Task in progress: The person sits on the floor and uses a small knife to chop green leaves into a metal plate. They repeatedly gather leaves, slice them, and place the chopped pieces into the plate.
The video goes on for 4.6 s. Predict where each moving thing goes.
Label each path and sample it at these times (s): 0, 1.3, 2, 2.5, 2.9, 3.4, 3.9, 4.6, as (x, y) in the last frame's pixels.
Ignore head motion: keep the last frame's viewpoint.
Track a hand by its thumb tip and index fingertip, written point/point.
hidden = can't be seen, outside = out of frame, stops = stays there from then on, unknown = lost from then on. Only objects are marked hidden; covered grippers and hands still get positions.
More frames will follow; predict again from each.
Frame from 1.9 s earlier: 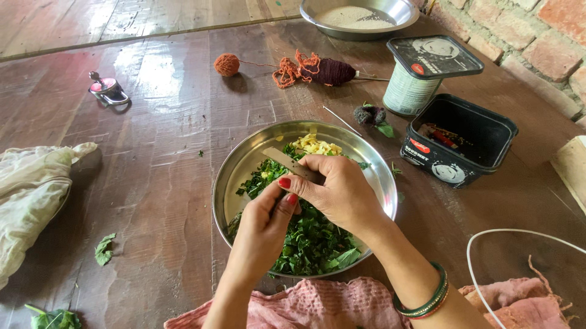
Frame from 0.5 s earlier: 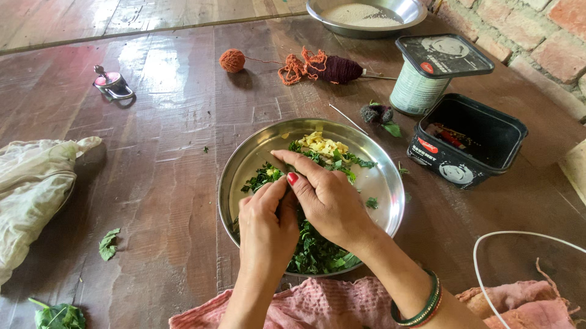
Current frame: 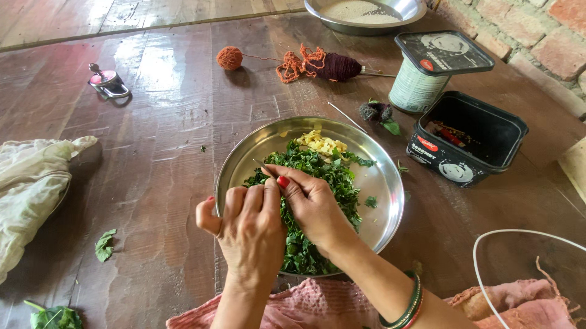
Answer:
small knife with green handle: (274, 174) (281, 170) (282, 169) (271, 175) (270, 180) (287, 165) (281, 168) (269, 177)
left hand: (267, 191)/(270, 183) (281, 197)/(285, 173) (284, 193)/(290, 187) (272, 199)/(274, 192) (259, 195)/(269, 187) (273, 192)/(278, 175) (285, 192)/(289, 181) (268, 194)/(272, 189)
right hand: (279, 181)/(265, 168) (278, 181)/(270, 148) (286, 177)/(273, 150) (278, 181)/(264, 165) (281, 178)/(258, 177) (274, 181)/(274, 145) (284, 175)/(272, 150) (277, 185)/(263, 167)

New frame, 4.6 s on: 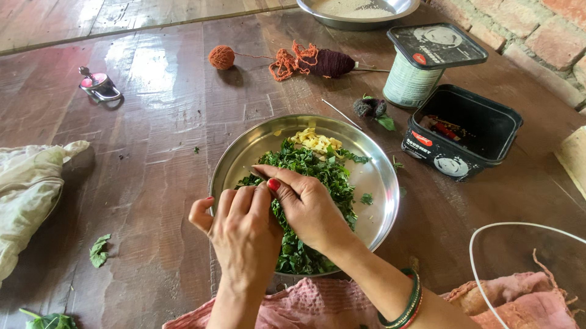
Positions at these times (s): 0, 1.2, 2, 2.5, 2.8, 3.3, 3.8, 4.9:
small knife with green handle: (263, 176) (281, 176) (266, 176) (265, 182) (282, 162) (272, 174) (276, 172) (269, 178)
small wad of green leaves: hidden (267, 179) hidden hidden (224, 181) (263, 189) (259, 204) (266, 206)
left hand: (263, 194)/(266, 189) (284, 201)/(283, 174) (270, 201)/(271, 192) (253, 196)/(263, 191) (230, 185)/(238, 177) (270, 197)/(274, 178) (272, 194)/(271, 182) (273, 201)/(274, 191)
right hand: (271, 185)/(256, 167) (279, 185)/(267, 156) (271, 184)/(256, 163) (272, 186)/(248, 179) (282, 175)/(262, 158) (257, 190)/(256, 149) (274, 182)/(265, 155) (275, 188)/(262, 172)

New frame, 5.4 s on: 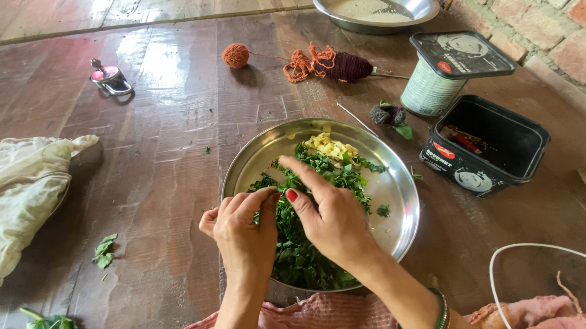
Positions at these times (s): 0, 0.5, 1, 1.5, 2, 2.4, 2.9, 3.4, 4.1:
small knife with green handle: (294, 178) (293, 175) (308, 166) (314, 194) (315, 202) (316, 209) (325, 201) (328, 177) (338, 172)
bunch of leafy green stems: (53, 323) (53, 323) (53, 323) (53, 323) (53, 323) (53, 323) (53, 323) (53, 323) outside
left hand: (274, 196)/(271, 192) (271, 205)/(274, 172) (290, 225)/(300, 198) (290, 235)/(298, 212) (310, 272)/(309, 256) (331, 276)/(327, 233) (328, 263)/(321, 222) (277, 240)/(273, 224) (87, 310)/outside
right hand: (290, 195)/(289, 160) (317, 210)/(300, 153) (329, 201)/(312, 141) (323, 209)/(303, 180) (335, 208)/(320, 193) (347, 206)/(325, 184) (352, 215)/(328, 170) (338, 206)/(322, 159) (340, 203)/(340, 162)

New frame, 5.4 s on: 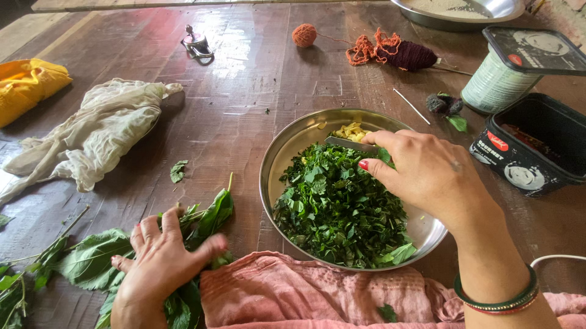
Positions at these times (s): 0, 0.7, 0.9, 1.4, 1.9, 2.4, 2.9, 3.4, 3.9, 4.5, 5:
small knife with green handle: (366, 149) (362, 158) (359, 161) (356, 166) (350, 167) (352, 173) (350, 148) (349, 146) (351, 150) (349, 148) (359, 138)
bunch of leafy green stems: (165, 256) (147, 226) (182, 221) (200, 218) (157, 199) (168, 191) (184, 169) (323, 163) (332, 152) stops
left hand: (221, 239)/(174, 210) (129, 256)/(124, 212) (168, 233)/(175, 208) (229, 207)/(197, 206) (176, 192)/(158, 187) (188, 191)/(176, 162) (189, 170)/(185, 154) (328, 172)/(324, 150) (327, 174)/(329, 142) (320, 169)/(325, 143) (335, 149)/(327, 145)
right hand: (363, 166)/(369, 136) (359, 172)/(360, 144) (355, 175)/(356, 148) (352, 177)/(354, 152) (350, 179)/(350, 154) (351, 185)/(351, 159) (354, 161)/(360, 148) (336, 155)/(344, 122) (343, 175)/(339, 145) (334, 185)/(330, 133) (347, 151)/(350, 153)

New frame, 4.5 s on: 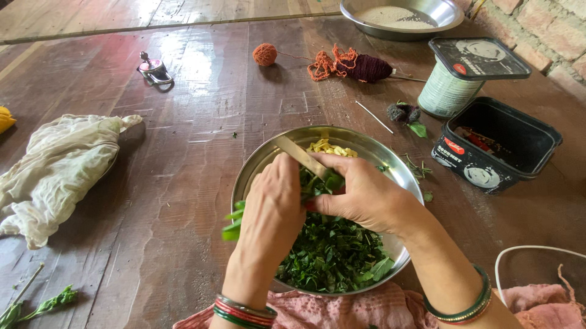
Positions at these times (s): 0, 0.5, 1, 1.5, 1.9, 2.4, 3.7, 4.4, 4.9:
small knife with green handle: (318, 169) (326, 158) (306, 177) (331, 155) (336, 153) (330, 155) (310, 158) stops
bunch of leafy green stems: (298, 190) (290, 191) (293, 203) (301, 187) (297, 191) (291, 188) (297, 186) (303, 181) (306, 184)
left hand: (293, 190)/(294, 165) (304, 171)/(297, 166) (292, 167)/(294, 160) (307, 187)/(300, 165) (309, 172)/(308, 158) (299, 174)/(297, 151) (311, 181)/(304, 158) (309, 181)/(307, 175) (309, 187)/(305, 176)
right hand: (306, 208)/(298, 155) (316, 172)/(320, 173) (299, 186)/(294, 173) (307, 175)/(307, 160) (307, 169)/(308, 171) (316, 171)/(319, 153) (309, 167)/(292, 138) (323, 166)/(302, 137) (311, 162)/(299, 138)

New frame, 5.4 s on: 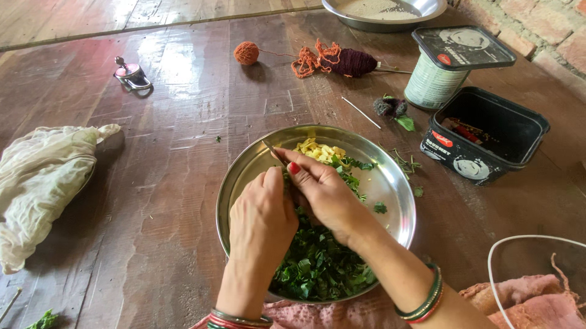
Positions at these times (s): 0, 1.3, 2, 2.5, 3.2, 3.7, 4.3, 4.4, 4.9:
small knife with green handle: (283, 162) (288, 169) (285, 176) (281, 165) (309, 143) (309, 160) (294, 156) (296, 156) (303, 151)
bunch of leafy green stems: (287, 190) (286, 194) (276, 211) (250, 197) (269, 194) (287, 193) (287, 203) (290, 204) (293, 184)
left hand: (283, 189)/(278, 186) (283, 182)/(277, 186) (292, 196)/(296, 196) (270, 172)/(269, 172) (278, 178)/(283, 169) (293, 183)/(288, 173) (300, 185)/(299, 160) (305, 189)/(304, 163) (294, 185)/(291, 172)
right hand: (290, 168)/(274, 152) (289, 168)/(270, 153) (294, 186)/(268, 158) (293, 170)/(268, 158) (318, 161)/(291, 132) (297, 170)/(291, 139) (291, 164)/(282, 130) (293, 163)/(283, 129) (313, 157)/(291, 131)

